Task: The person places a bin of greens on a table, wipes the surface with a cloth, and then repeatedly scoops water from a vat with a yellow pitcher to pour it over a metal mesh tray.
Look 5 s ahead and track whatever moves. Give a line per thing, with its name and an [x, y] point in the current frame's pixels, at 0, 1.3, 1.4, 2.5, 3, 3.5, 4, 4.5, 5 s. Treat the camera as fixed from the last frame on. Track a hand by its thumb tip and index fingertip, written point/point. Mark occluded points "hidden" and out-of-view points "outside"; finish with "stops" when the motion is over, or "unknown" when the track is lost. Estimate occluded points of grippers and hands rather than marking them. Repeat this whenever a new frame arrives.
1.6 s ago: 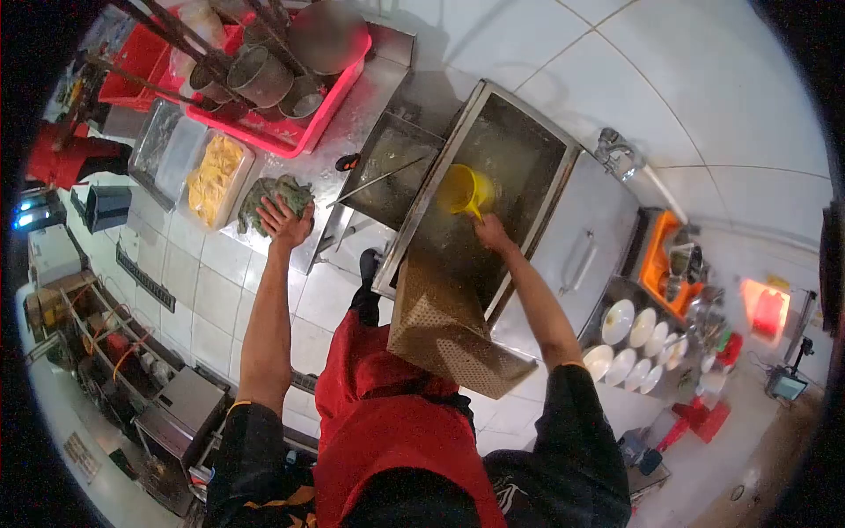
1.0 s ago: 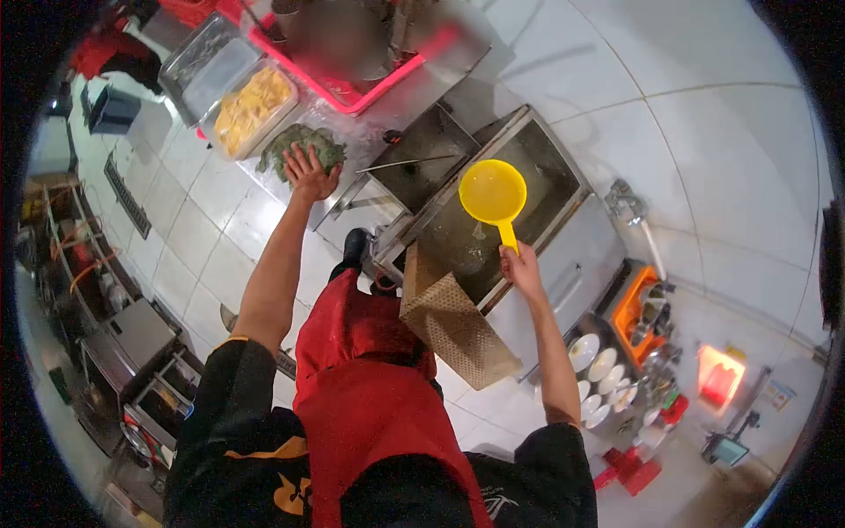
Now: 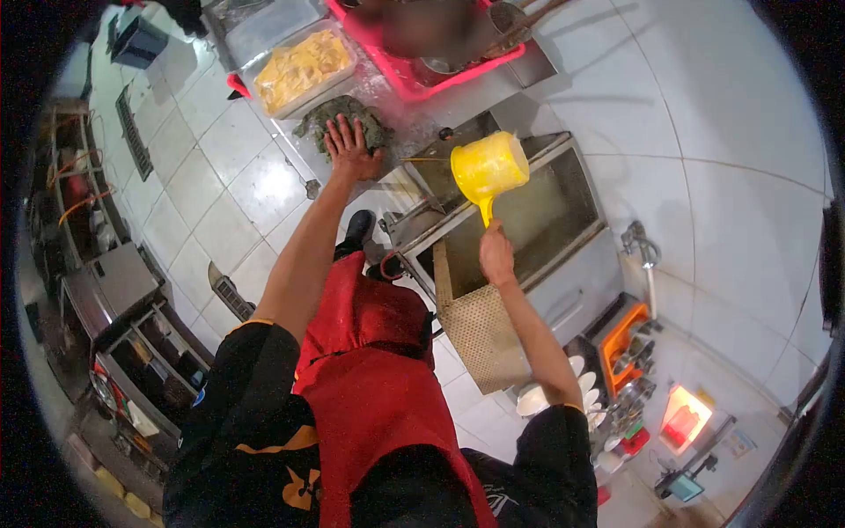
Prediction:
yellow plastic pitcher with handle: [490, 166] [526, 219] [530, 218] [482, 165] [537, 205] [509, 218] [534, 219] [514, 216] [494, 171]
right hand: [490, 236]/[497, 229] [532, 258]/[527, 274] [535, 262]/[530, 279] [489, 235]/[495, 228] [519, 245]/[525, 245] [517, 249]/[516, 263] [537, 266]/[532, 280] [513, 255]/[518, 259] [488, 247]/[495, 239]

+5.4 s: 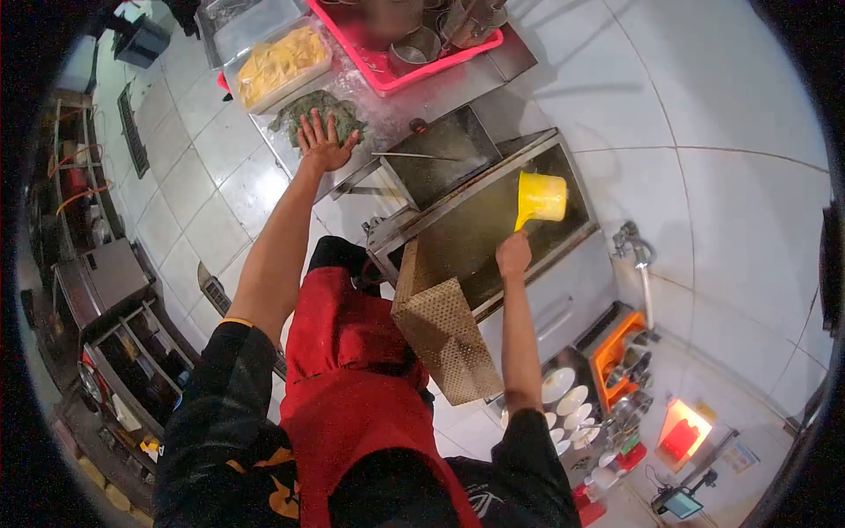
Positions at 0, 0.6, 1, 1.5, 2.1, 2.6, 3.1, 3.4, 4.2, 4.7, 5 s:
yellow plastic pitcher with handle: [541, 198] [480, 217] [496, 219] [493, 187] [526, 166] [524, 195] [478, 212] [482, 230] [492, 174] [510, 169] [543, 207]
right hand: [507, 241]/[518, 237] [494, 245]/[494, 263] [509, 271]/[509, 290] [490, 232]/[497, 238] [499, 242]/[510, 236] [505, 225]/[511, 226] [482, 238]/[482, 244] [494, 267]/[491, 280] [465, 226]/[471, 228] [487, 241]/[495, 235] [511, 234]/[514, 239]

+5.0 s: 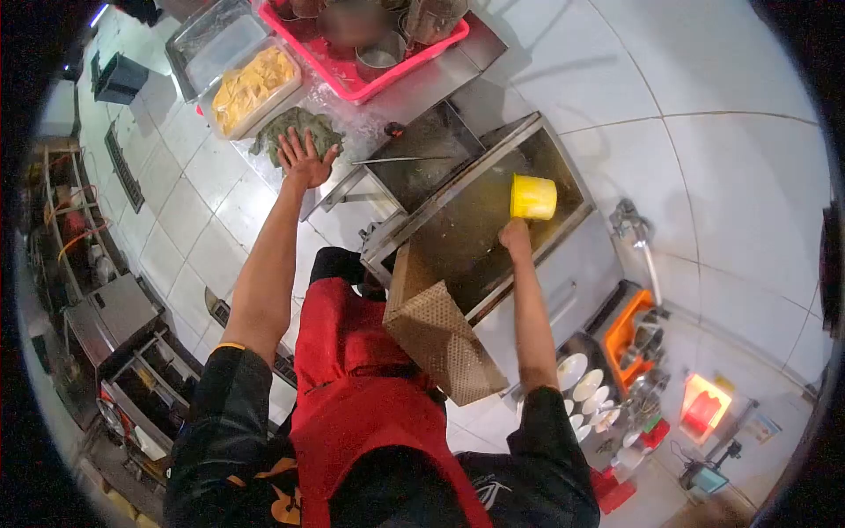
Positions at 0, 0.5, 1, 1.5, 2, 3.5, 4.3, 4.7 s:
yellow plastic pitcher with handle: [533, 198] [506, 190] [473, 217] [486, 203] [481, 165] [490, 192] [478, 197] [475, 170]
right hand: [503, 229]/[508, 234] [494, 207]/[501, 212] [489, 248]/[487, 262] [495, 258]/[493, 262] [455, 219]/[463, 225] [486, 212]/[489, 220] [494, 255]/[494, 262] [454, 230]/[464, 229]

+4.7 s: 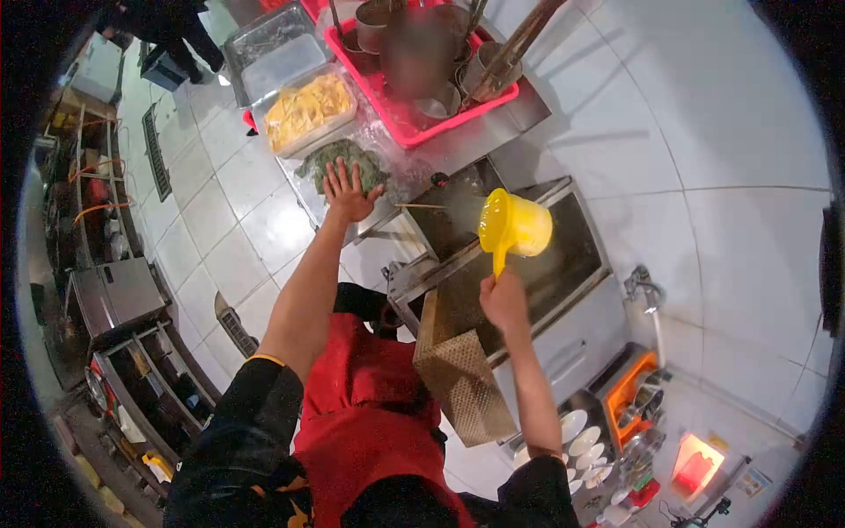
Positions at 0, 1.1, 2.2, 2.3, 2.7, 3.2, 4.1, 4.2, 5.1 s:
yellow plastic pitcher with handle: [515, 226] [544, 240] [508, 267] [515, 271] [534, 248] [502, 205] [547, 244] [537, 244] [525, 254]
right hand: [489, 279]/[498, 279] [523, 248]/[524, 249] [525, 295]/[520, 308] [529, 305]/[526, 317] [537, 301]/[537, 307] [481, 270]/[490, 267] [549, 271]/[555, 264] [543, 272]/[551, 261] [536, 307]/[535, 319]

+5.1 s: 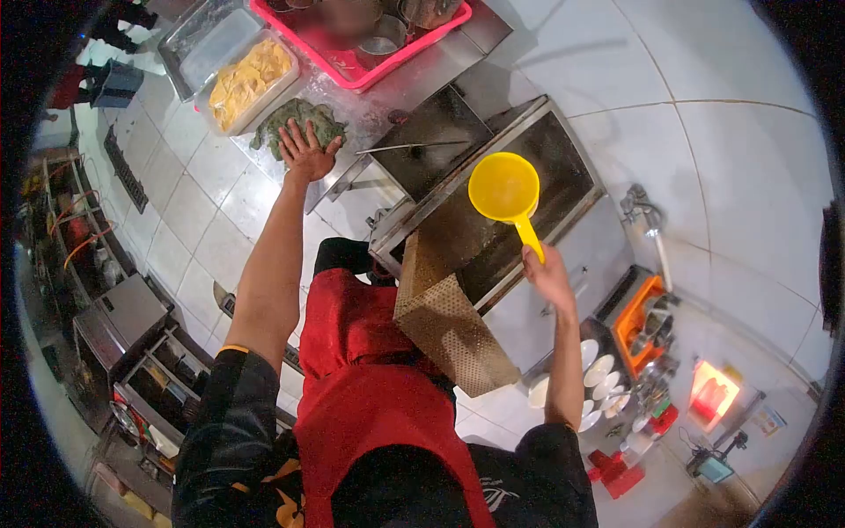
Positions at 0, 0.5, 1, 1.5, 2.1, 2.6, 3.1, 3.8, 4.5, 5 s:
yellow plastic pitcher with handle: [504, 189] [495, 147] [492, 145] [541, 176] [489, 184] [498, 203] [501, 166] [533, 168] [520, 173] [480, 203]
right hand: [526, 246]/[527, 259] [480, 211]/[491, 212] [485, 225]/[494, 224] [526, 196]/[532, 205] [487, 212]/[493, 223] [520, 252]/[523, 265] [493, 224]/[502, 230] [507, 238]/[515, 237] [516, 194]/[520, 194] [510, 231]/[506, 251]

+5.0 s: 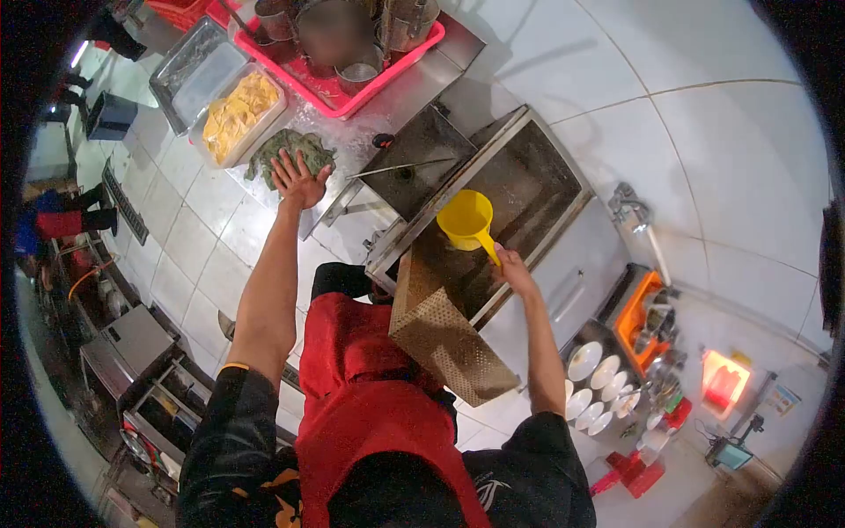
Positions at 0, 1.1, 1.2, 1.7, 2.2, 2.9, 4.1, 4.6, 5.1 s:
yellow plastic pitcher with handle: [465, 220] [438, 166] [427, 170] [524, 198] [518, 177] [472, 213] [473, 147] [528, 187] [514, 183]
right hand: [496, 245]/[494, 264] [441, 246]/[452, 240] [443, 251]/[451, 242] [502, 227]/[507, 233] [504, 191]/[503, 195] [500, 234]/[495, 252] [475, 235]/[485, 226] [515, 212]/[519, 216] [506, 195]/[509, 205]

